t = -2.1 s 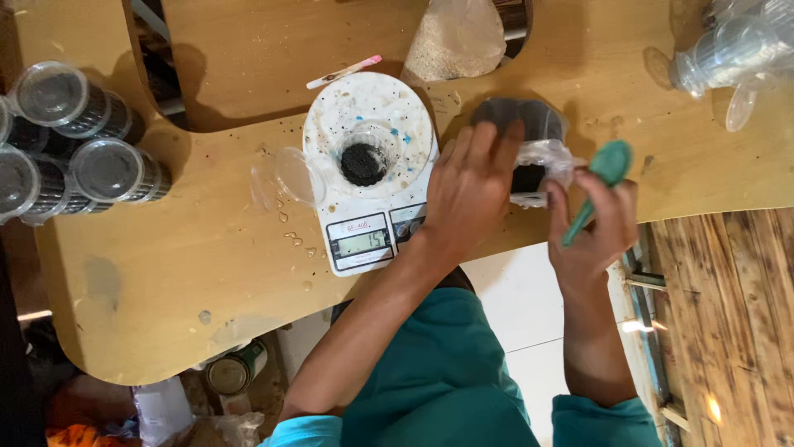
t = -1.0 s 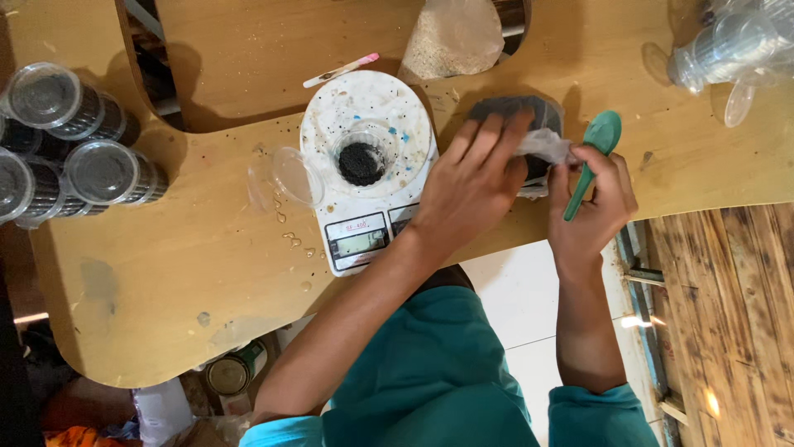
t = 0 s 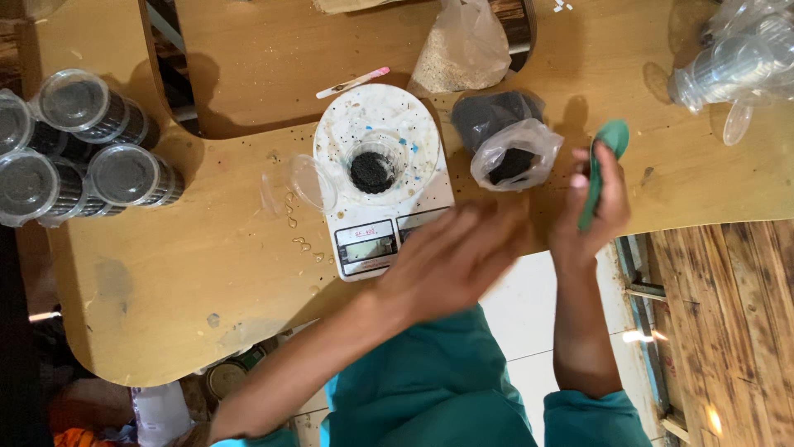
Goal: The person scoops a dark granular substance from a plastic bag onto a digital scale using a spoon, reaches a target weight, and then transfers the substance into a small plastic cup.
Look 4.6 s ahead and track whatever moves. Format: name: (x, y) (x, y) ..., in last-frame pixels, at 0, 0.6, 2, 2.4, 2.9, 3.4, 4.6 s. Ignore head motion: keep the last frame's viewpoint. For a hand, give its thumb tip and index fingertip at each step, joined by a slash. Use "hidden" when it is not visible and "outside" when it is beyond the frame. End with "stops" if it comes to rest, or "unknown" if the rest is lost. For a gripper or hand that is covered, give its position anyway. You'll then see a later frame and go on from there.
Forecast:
green plastic spoon: (600, 171) (555, 198) (532, 188) (529, 186) (544, 194) (530, 206) (569, 191)
left hand: (512, 243)/(536, 219) (174, 107)/(174, 95) (34, 426)/(36, 413) (169, 96)/(178, 92) (252, 116)/(255, 103) (260, 120)/(264, 109) (272, 125)/(271, 112)
right hand: (575, 181)/(595, 148) (532, 195)/(526, 185) (516, 172)/(507, 164) (512, 165)/(508, 155) (524, 179)/(517, 165) (515, 199)/(504, 191) (572, 182)/(547, 187)

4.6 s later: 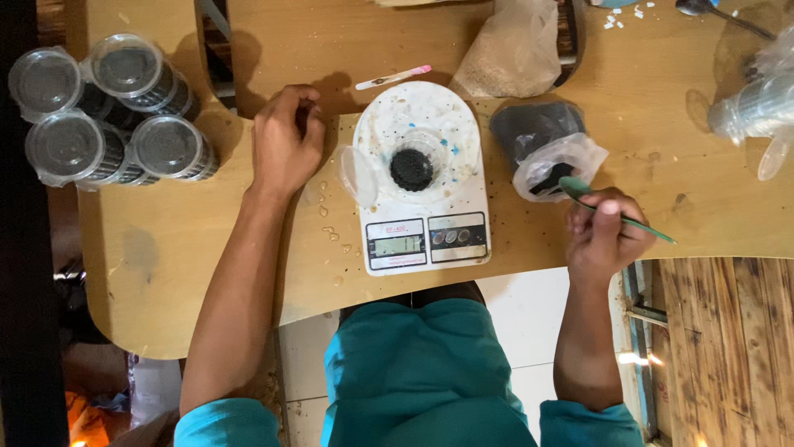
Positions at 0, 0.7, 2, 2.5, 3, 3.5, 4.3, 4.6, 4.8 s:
green plastic spoon: (608, 209) (577, 201) (579, 206) (596, 226) (588, 234) (468, 201) (622, 228) (614, 208) (596, 207)
left hand: (315, 111)/(317, 98) (332, 122)/(329, 112) (404, 225)/(353, 123) (398, 192)/(313, 87) (398, 192)/(371, 123) (385, 188)/(374, 141) (396, 202)/(344, 94) (391, 201)/(340, 97) (394, 201)/(346, 104)
right hand: (613, 201)/(584, 202) (560, 184)/(550, 185) (555, 190)/(551, 178) (587, 208)/(572, 198) (577, 222)/(561, 215) (449, 188)/(433, 184) (611, 224)/(607, 213) (604, 209)/(596, 196) (592, 197)/(578, 189)

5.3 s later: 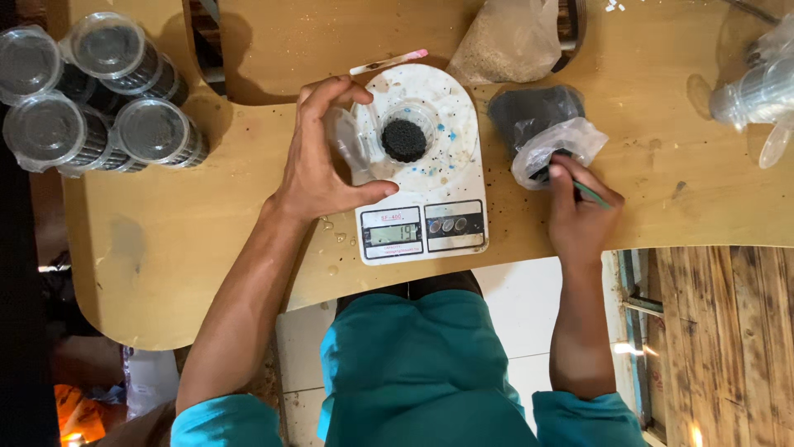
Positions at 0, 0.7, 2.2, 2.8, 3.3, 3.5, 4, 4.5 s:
green plastic spoon: (578, 185) (573, 195) (448, 171) (461, 177) (467, 181) (492, 192) (600, 214) (571, 193)
left hand: (396, 189)/(345, 85) (398, 185)/(339, 73) (401, 185)/(340, 77) (401, 184)/(341, 73) (400, 184)/(342, 72) (400, 187)/(345, 76) (392, 185)/(330, 75) (395, 187)/(329, 77)
right hand: (558, 166)/(554, 158) (553, 178)/(554, 167) (435, 160)/(428, 146) (453, 169)/(440, 154) (459, 174)/(447, 156) (479, 185)/(472, 171) (623, 201)/(589, 211) (569, 162)/(540, 181)

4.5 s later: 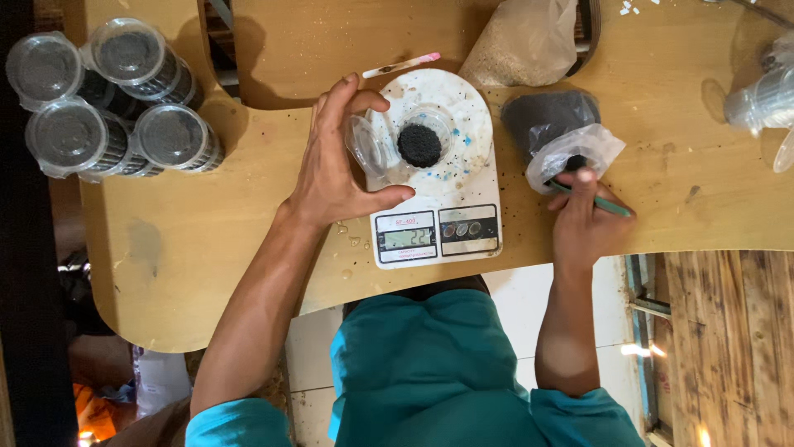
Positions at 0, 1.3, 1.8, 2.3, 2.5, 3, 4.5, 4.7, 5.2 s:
green plastic spoon: (588, 197) (559, 187) (570, 192) (567, 218) (530, 212) (460, 176) (571, 187) (573, 189) (579, 196)
left hand: (414, 191)/(352, 83) (413, 187)/(352, 80) (414, 189)/(355, 82) (416, 192)/(357, 84) (415, 195)/(356, 82) (399, 202)/(357, 81) (400, 193)/(355, 76) stops
right hand: (587, 166)/(556, 185) (546, 174)/(546, 162) (558, 177)/(557, 165) (559, 213)/(557, 200) (514, 208)/(515, 191) (455, 170)/(448, 157) (556, 173)/(555, 165) (558, 173)/(558, 165) (566, 181)/(567, 175)

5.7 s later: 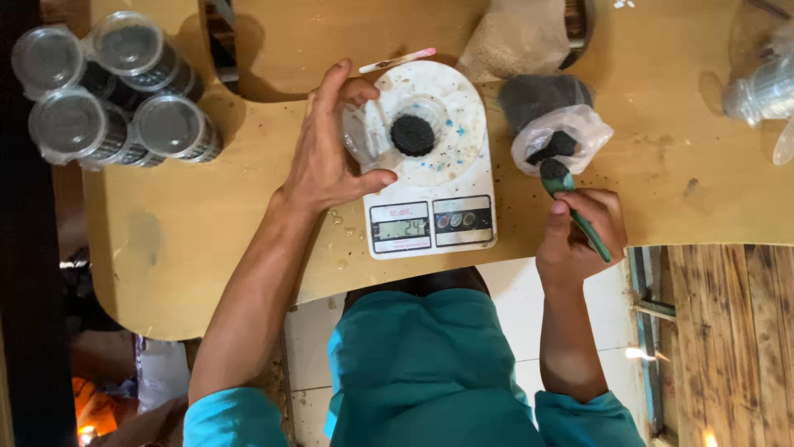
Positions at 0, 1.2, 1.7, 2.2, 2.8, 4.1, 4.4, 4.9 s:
green plastic spoon: (573, 209) (507, 173) (610, 190) (590, 178) (571, 169) (535, 183) (454, 162) (532, 171)
right hand: (562, 202)/(561, 196) (493, 168)/(494, 160) (599, 187)/(598, 191) (578, 169)/(570, 173) (560, 158)/(556, 151) (521, 174)/(520, 168) (445, 152)/(436, 145) (527, 167)/(523, 154)

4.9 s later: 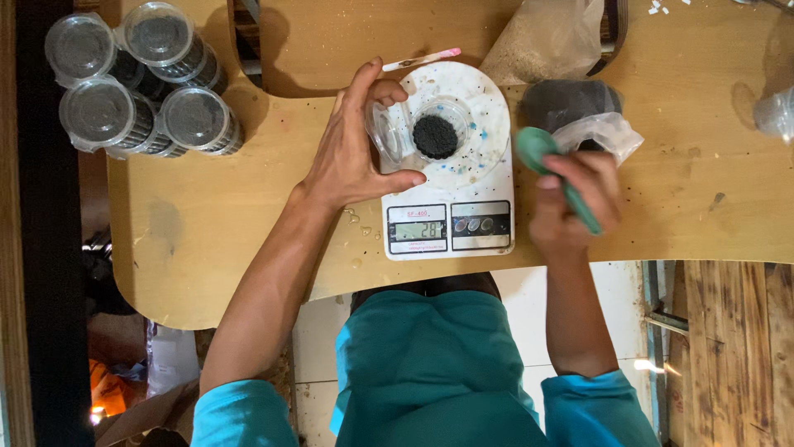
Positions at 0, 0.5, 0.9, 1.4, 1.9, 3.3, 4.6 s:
green plastic spoon: (557, 178) (600, 190) (597, 181) (597, 179) (601, 189) (511, 175) (602, 179)
right hand: (552, 173)/(548, 160) (588, 178)/(578, 179) (584, 165)/(573, 166) (584, 165)/(580, 156) (596, 183)/(590, 172) (504, 174)/(503, 158) (589, 166)/(584, 157)

